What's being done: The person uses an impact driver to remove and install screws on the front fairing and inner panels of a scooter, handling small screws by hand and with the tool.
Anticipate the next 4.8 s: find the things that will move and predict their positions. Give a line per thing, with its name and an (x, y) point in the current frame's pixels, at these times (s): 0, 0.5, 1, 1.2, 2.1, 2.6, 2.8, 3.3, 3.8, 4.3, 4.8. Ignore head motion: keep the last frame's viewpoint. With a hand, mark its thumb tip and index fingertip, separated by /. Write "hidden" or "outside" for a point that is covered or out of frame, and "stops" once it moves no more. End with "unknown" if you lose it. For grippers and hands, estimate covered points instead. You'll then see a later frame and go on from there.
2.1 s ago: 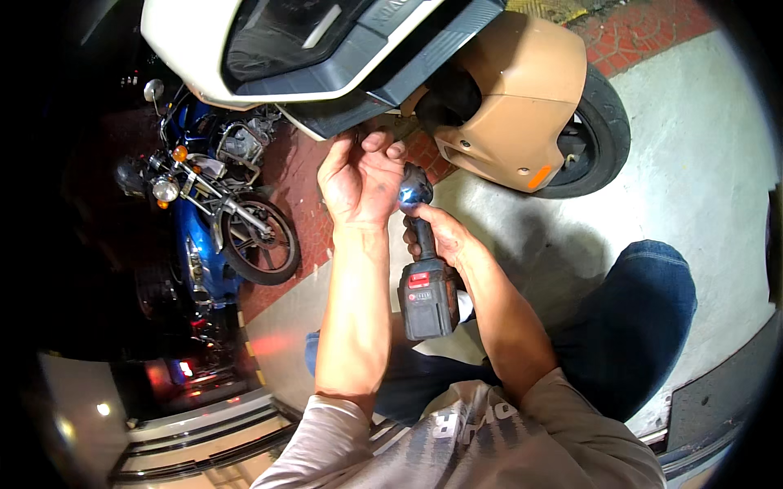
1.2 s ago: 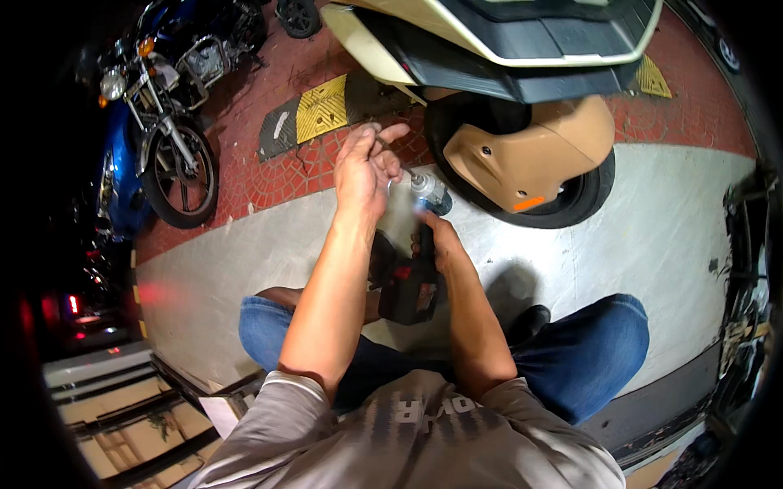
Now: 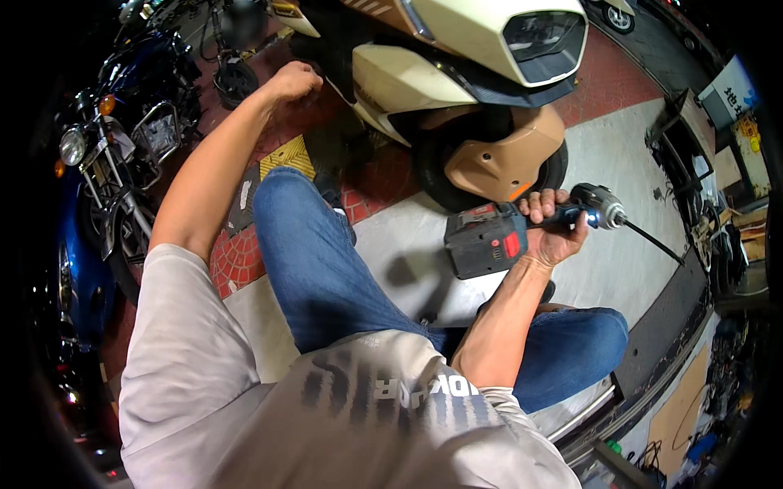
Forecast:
cordless impact driver: (551, 222) (469, 245) (455, 285) (449, 284) (395, 142) (292, 114) (286, 85) (289, 80) (251, 30) outside outside
left hand: (319, 83)/(318, 85) (319, 118)/(323, 120) (397, 162)/(399, 164) (398, 151)/(400, 153) (336, 206)/(375, 114) (291, 146)/(326, 105) (267, 115)/(324, 79) (289, 95)/(310, 92) (243, 61)/(264, 53) outside outside
right hand: (586, 219)/(562, 198) (510, 249)/(490, 226) (501, 288)/(484, 274) (489, 280)/(475, 273) (378, 141)/(400, 133) (255, 177)/(312, 129) (224, 155)/(303, 95) (222, 126)/(232, 101) (212, 92)/(219, 80) outside outside

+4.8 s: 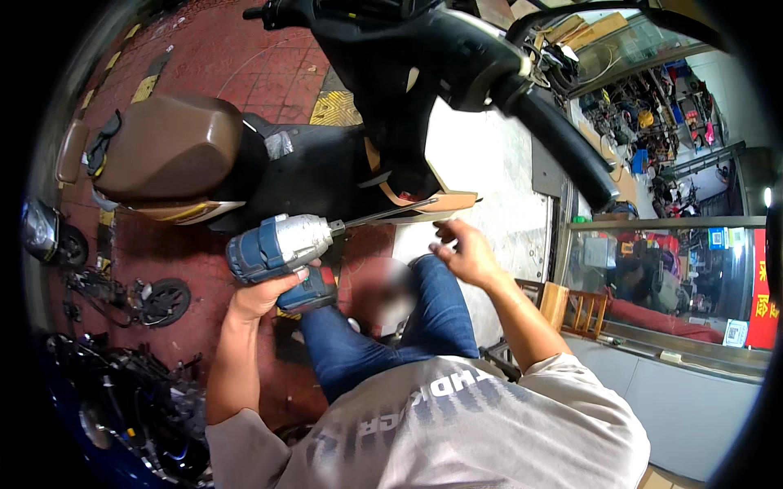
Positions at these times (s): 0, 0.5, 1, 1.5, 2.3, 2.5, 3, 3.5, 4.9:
cordless impact driver: (284, 257) (244, 263) (250, 238) (228, 234) (204, 249) (191, 264) (361, 253) (420, 258) (429, 254)
crumpled white plastic bag with black item: hidden hidden hidden hidden (360, 224) (333, 188) (353, 203) stops
left hand: (304, 276)/(304, 235) (268, 283)/(271, 248) (264, 263)/(274, 237) (239, 256)/(249, 233) (210, 264)/(217, 246) (207, 285)/(206, 258) (369, 273)/(381, 254) (427, 272)/(427, 270) (438, 270)/(440, 258)
right hand: (435, 245)/(439, 226) (405, 230)/(429, 203) (446, 219)/(453, 219) (477, 240)/(478, 249) (348, 249)/(366, 235) (316, 219)/(341, 203) (458, 275)/(451, 265) (482, 271)/(477, 262) (484, 275)/(482, 265)

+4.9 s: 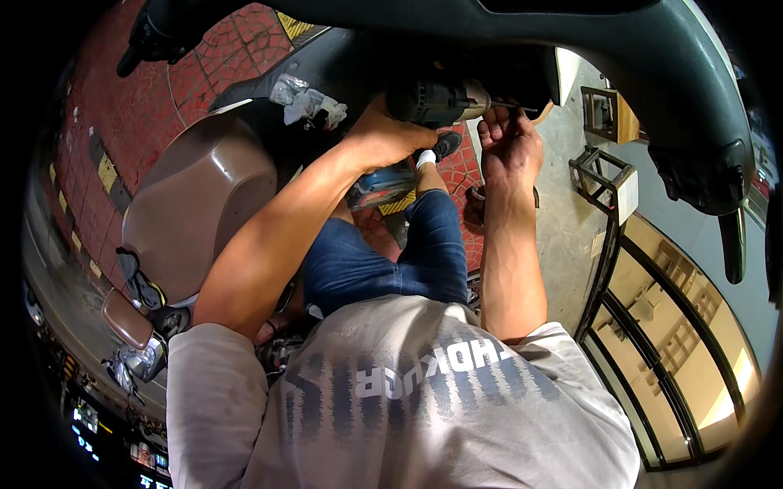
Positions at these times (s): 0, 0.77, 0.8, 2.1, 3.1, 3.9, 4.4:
cordless impact driver: (416, 122) (421, 109) (422, 109) (422, 108) (400, 124) (365, 198) (400, 224)
left hand: (437, 139)/(437, 119) (439, 130)/(437, 111) (440, 130)/(437, 112) (433, 126)/(430, 110) (405, 144)/(407, 116) (381, 224)/(383, 184) (415, 234)/(406, 210)
right hand: (518, 112)/(509, 100) (522, 114)/(507, 99) (522, 115)/(507, 99) (533, 119)/(548, 120) (534, 124)/(537, 116) (533, 183)/(529, 178) (486, 165)/(479, 163)

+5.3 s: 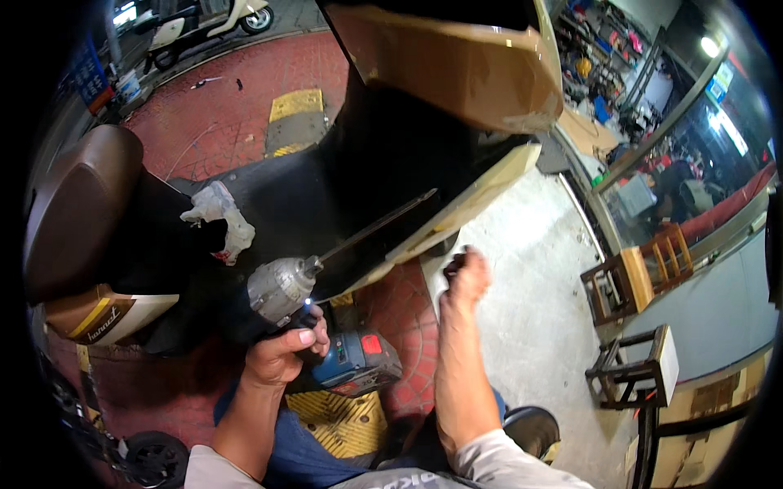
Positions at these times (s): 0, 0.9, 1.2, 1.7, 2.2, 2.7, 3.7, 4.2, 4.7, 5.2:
cordless impact driver: (300, 315) (257, 85) (287, 92) (298, 86) (229, 1) outside (144, 196) (173, 233) (180, 235) (161, 233)
left hand: (310, 338)/(318, 311) (276, 90)/(301, 67) (317, 99)/(335, 74) (329, 93)/(347, 71) (241, 30)/(271, 2) (226, 16)/(259, 1) (157, 193)/(177, 164) (188, 242)/(192, 227) (197, 240)/(198, 240) (182, 237)/(187, 232)
right hand: (467, 254)/(457, 254) outside outside outside outside outside outside (330, 141)/(329, 121) (297, 224)/(303, 218) (379, 320)/(384, 324)

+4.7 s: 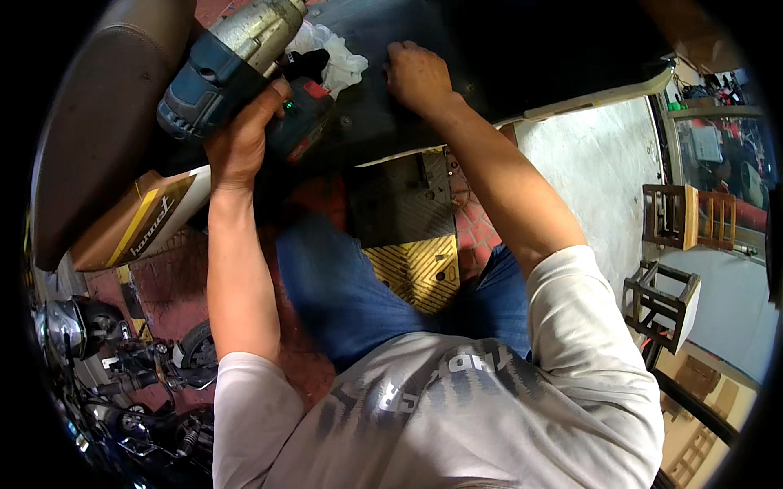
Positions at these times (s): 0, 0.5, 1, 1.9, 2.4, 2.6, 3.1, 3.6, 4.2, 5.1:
cordless impact driver: (248, 83) (219, 86) (280, 104) (487, 100) (502, 92) (509, 92) (506, 87) (504, 83) (496, 89) (440, 142)
left hand: (277, 84)/(277, 85) (254, 84)/(258, 78) (311, 104)/(330, 87) (507, 111)/(510, 103) (526, 111)/(531, 102) (528, 113)/(536, 106) (527, 112)/(535, 101) (524, 108)/(530, 94) (511, 112)/(521, 102) (450, 157)/(458, 151)
right hand: (388, 65)/(395, 59) (458, 174)/(462, 179) (517, 61)/(491, 52) (602, 40)/(586, 32) (619, 47)/(610, 39) (620, 50)/(613, 38) (623, 51)/(615, 35) (623, 49)/(605, 37) (627, 54)/(607, 41) (589, 105)/(565, 96)

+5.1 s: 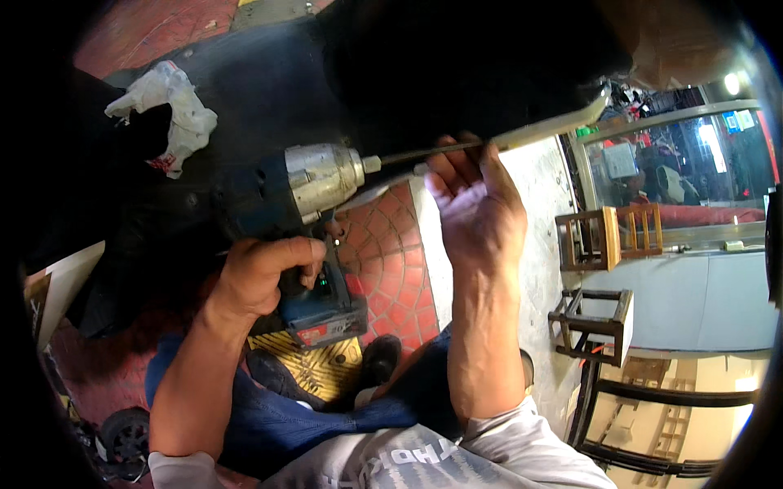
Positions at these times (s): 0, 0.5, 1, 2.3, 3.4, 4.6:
cordless impact driver: (300, 220) (348, 188) (353, 174) (345, 140) (246, 182) (289, 234)
left hand: (312, 242)/(326, 228) (374, 217)/(383, 206) (382, 213)/(387, 200) (365, 193)/(374, 164) (266, 226)/(281, 191) (312, 259)/(317, 260)
right hand: (503, 145)/(471, 136) (526, 113)/(495, 100) (531, 114)/(498, 99) unknown

